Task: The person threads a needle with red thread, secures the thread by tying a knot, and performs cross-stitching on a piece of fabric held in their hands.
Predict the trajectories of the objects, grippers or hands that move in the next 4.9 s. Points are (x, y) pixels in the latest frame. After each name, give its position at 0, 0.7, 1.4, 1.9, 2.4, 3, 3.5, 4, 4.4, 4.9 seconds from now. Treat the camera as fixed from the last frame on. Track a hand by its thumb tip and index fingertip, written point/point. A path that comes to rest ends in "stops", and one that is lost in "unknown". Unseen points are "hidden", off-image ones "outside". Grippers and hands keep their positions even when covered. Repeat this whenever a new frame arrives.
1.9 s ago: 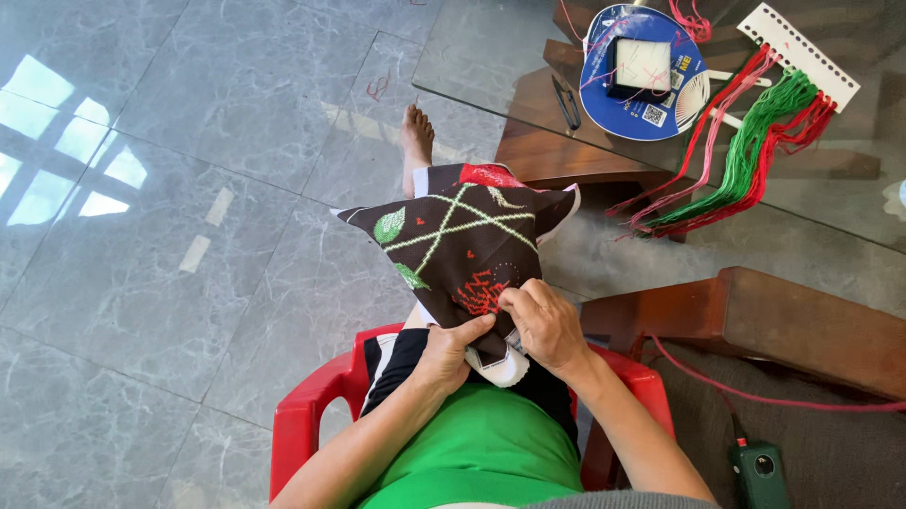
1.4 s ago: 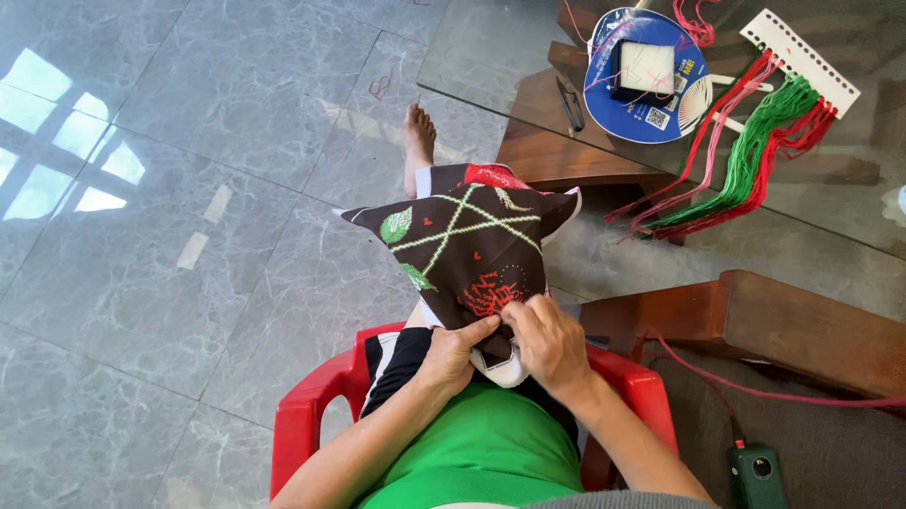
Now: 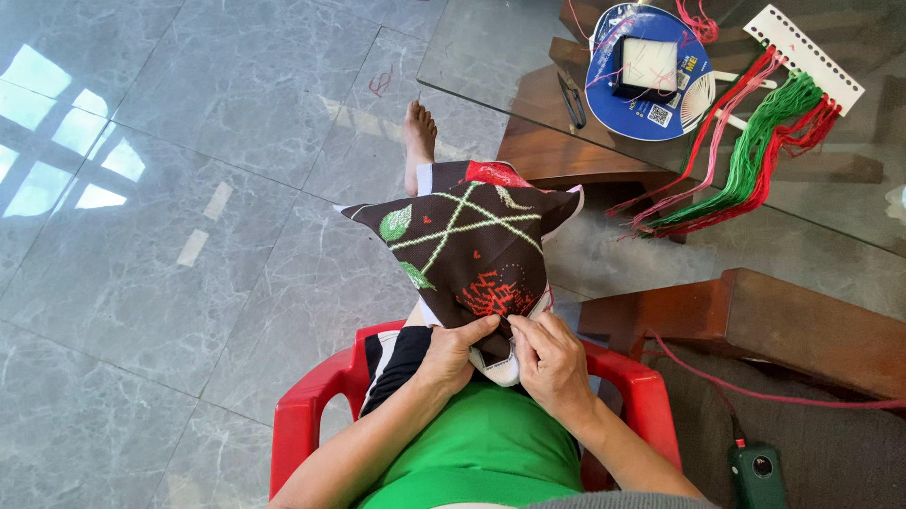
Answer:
needle with red thread: (507, 318) (507, 317) (509, 317) (505, 318) (503, 318) (503, 319) (504, 317) (490, 303) (489, 242) (551, 197)
left hand: (506, 320)/(490, 296) (505, 321)/(490, 297) (507, 322)/(490, 298) (499, 313)/(488, 295) (501, 313)/(490, 292) (501, 313)/(491, 292) (503, 315)/(490, 290) (509, 318)/(489, 285) (504, 313)/(486, 283) (487, 310)/(475, 278)
right hand: (517, 327)/(509, 318) (520, 326)/(510, 319) (519, 325)/(510, 318) (518, 319)/(509, 317) (515, 320)/(506, 319) (512, 320)/(506, 319) (506, 321)/(511, 312) (492, 310)/(495, 307) (489, 197)/(486, 207) (610, 88)/(604, 64)

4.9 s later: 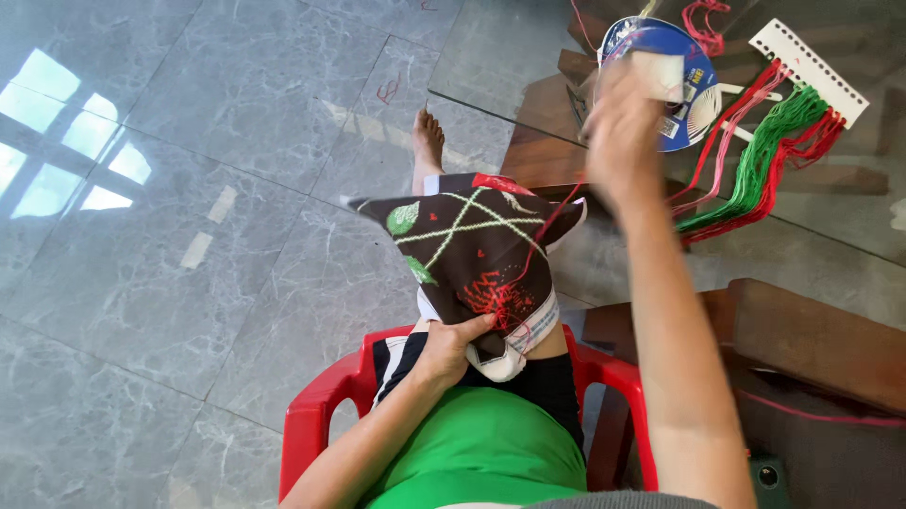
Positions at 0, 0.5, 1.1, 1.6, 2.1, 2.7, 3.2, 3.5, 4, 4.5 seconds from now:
needle with red thread: (561, 206) (521, 295) (548, 309) (525, 322) (590, 223) (500, 310) (501, 269) (521, 240) (580, 267) (529, 303)
left hand: (496, 316)/(484, 285) (504, 312)/(492, 291) (500, 304)/(487, 286) (501, 303)/(488, 286) (507, 313)/(492, 292) (502, 321)/(493, 294) (510, 329)/(500, 299) stops
right hand: (620, 102)/(614, 79) (505, 333)/(513, 320) (566, 331)/(571, 333) (535, 301)/(526, 279) (658, 52)/(667, 58) (501, 314)/(496, 313) (507, 266)/(506, 274) (524, 237)/(531, 243) (576, 285)/(581, 278) (526, 319)/(526, 306)

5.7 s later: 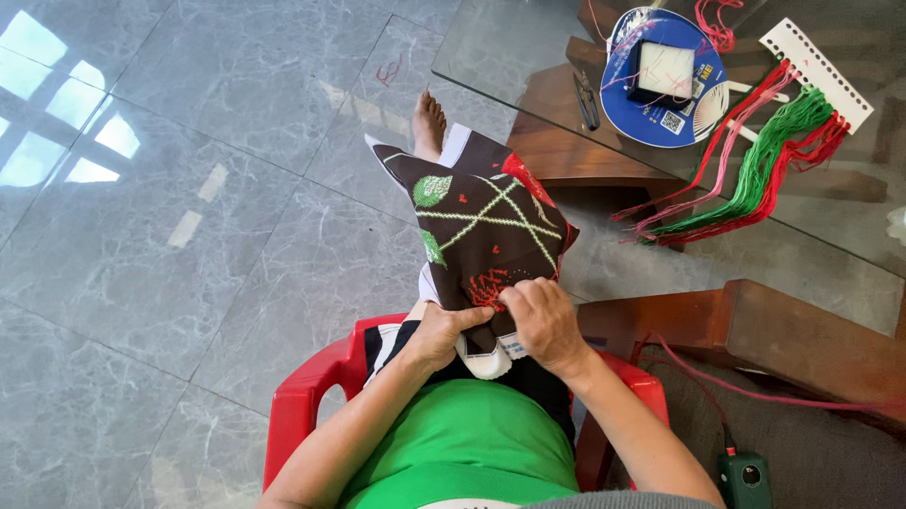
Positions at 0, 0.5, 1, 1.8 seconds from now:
needle with red thread: (503, 296) (515, 286) (509, 311) (507, 313)
right hand: (506, 299)/(503, 296) (524, 289)/(519, 285) (519, 320)/(511, 311) (517, 322)/(507, 316)

